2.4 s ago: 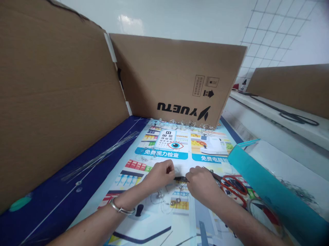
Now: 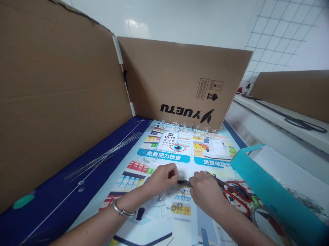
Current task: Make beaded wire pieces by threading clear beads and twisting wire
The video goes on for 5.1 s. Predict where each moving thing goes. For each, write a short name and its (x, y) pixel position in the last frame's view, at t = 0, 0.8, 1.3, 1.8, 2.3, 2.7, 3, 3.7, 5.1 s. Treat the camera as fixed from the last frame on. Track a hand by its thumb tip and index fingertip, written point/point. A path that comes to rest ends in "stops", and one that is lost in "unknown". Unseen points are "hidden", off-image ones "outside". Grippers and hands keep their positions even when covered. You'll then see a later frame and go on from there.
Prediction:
black and yellow needle-nose pliers: (188, 184) (187, 182) (187, 183) (187, 182) (187, 182) (187, 182) (187, 182) (188, 182) (192, 178)
twisted wire piece with clear beads: (175, 190) (175, 188) (174, 189) (175, 188) (174, 189) (175, 189) (175, 188) (175, 188) (172, 178)
left hand: (176, 175)/(176, 178) (174, 177)/(175, 179) (174, 177)/(175, 179) (175, 175)/(175, 177) (175, 176)/(175, 178) (175, 177)/(175, 179) (174, 177)/(176, 180) (175, 177)/(176, 179) (170, 167)/(171, 170)

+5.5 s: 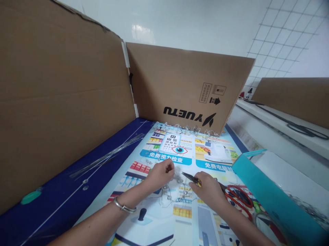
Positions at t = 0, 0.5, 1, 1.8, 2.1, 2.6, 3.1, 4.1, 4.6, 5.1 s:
twisted wire piece with clear beads: (172, 179) (169, 180) (172, 177) (180, 175) (181, 175) (180, 181) (180, 181) (178, 186) stops
left hand: (172, 171)/(173, 171) (170, 168)/(173, 165) (172, 169)/(174, 168) (177, 171)/(183, 168) (177, 171)/(180, 164) (180, 174)/(181, 177) (179, 173)/(180, 176) stops
right hand: (193, 182)/(197, 184) (193, 181)/(198, 185) (196, 178)/(195, 177) (195, 178)/(193, 176) (195, 179)/(192, 176) (194, 180)/(191, 177) (192, 181)/(190, 181) (190, 185)/(195, 185) stops

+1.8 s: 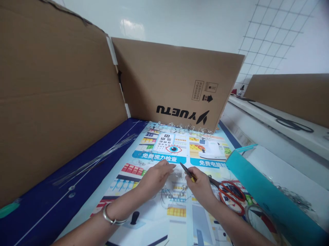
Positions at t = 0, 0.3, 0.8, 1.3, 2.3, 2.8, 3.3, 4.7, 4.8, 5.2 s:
black and yellow needle-nose pliers: (190, 175) (189, 175) (188, 177) (187, 178) (186, 181) stops
twisted wire piece with clear beads: (173, 174) (174, 174) (173, 181) (173, 180) (171, 185) stops
left hand: (170, 171)/(177, 167) (170, 171)/(173, 164) (173, 174)/(175, 176) stops
right hand: (189, 176)/(187, 174) (189, 177)/(186, 174) (188, 179)/(185, 175) (186, 179)/(184, 179) (184, 184)/(189, 183) (183, 184)/(188, 185) (183, 184)/(187, 185) stops

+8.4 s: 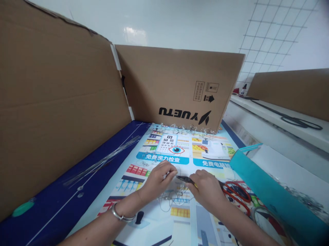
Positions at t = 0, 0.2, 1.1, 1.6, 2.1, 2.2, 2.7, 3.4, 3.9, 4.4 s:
black and yellow needle-nose pliers: (189, 180) (189, 180) (189, 180) (189, 180) (191, 176) (191, 175) (190, 175) (191, 175) (191, 174) (185, 191)
twisted wire piece with clear beads: (174, 180) (174, 180) (174, 181) (174, 182) (174, 174) (174, 174) (174, 172) (175, 173) (170, 168) (169, 177)
left hand: (176, 171)/(175, 176) (176, 171)/(175, 177) (176, 172)/(176, 178) (175, 171)/(175, 177) (173, 166)/(174, 170) (173, 166)/(174, 170) (172, 165)/(177, 164) (169, 164)/(171, 167) (161, 154)/(162, 155) (163, 157)/(164, 158)
right hand: (189, 183)/(193, 184) (188, 182)/(193, 184) (188, 183)/(193, 185) (188, 183)/(193, 185) (189, 178)/(193, 183) (188, 178)/(193, 183) (188, 178)/(191, 182) (189, 177)/(189, 180) (190, 178)/(191, 177) (187, 192)/(188, 192)

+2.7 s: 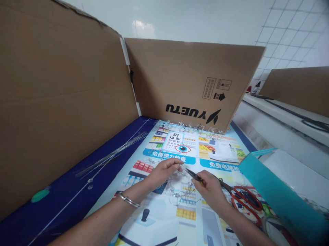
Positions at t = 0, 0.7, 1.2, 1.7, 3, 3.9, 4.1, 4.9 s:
black and yellow needle-nose pliers: (196, 177) (198, 177) (198, 176) (191, 193) (183, 188) (205, 186) (198, 177) (195, 172)
twisted wire piece with clear beads: (180, 173) (181, 174) (177, 168) (175, 177) (165, 169) (177, 173) (176, 172) (180, 174)
left hand: (179, 165)/(183, 164) (175, 164)/(178, 167) (168, 153)/(169, 155) (169, 157)/(170, 158) (157, 147)/(158, 148) (170, 158)/(171, 160) (171, 161)/(173, 163) (180, 169)/(184, 166)
right hand: (195, 180)/(198, 184) (195, 179)/(196, 182) (197, 180)/(197, 179) (193, 195)/(194, 195) (184, 189)/(188, 189) (208, 189)/(210, 191) (201, 178)/(204, 181) (198, 174)/(199, 174)

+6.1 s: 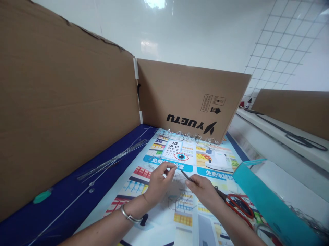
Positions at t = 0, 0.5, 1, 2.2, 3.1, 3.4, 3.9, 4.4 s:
twisted wire piece with clear beads: (175, 175) (178, 176) (178, 179) (178, 181) (180, 183) stops
left hand: (174, 168)/(177, 168) (174, 171)/(176, 170) (174, 174)/(172, 179) (175, 176)/(173, 178) (177, 178)/(178, 181) (175, 178)/(176, 180) (176, 177)/(177, 179) (178, 178)/(179, 181)
right hand: (188, 181)/(193, 189) (196, 180)/(199, 180) (199, 179)/(197, 179) (197, 181)/(194, 181) (194, 181)/(194, 180) (193, 184)/(193, 182) (194, 185)/(195, 187) (194, 184)/(194, 186)

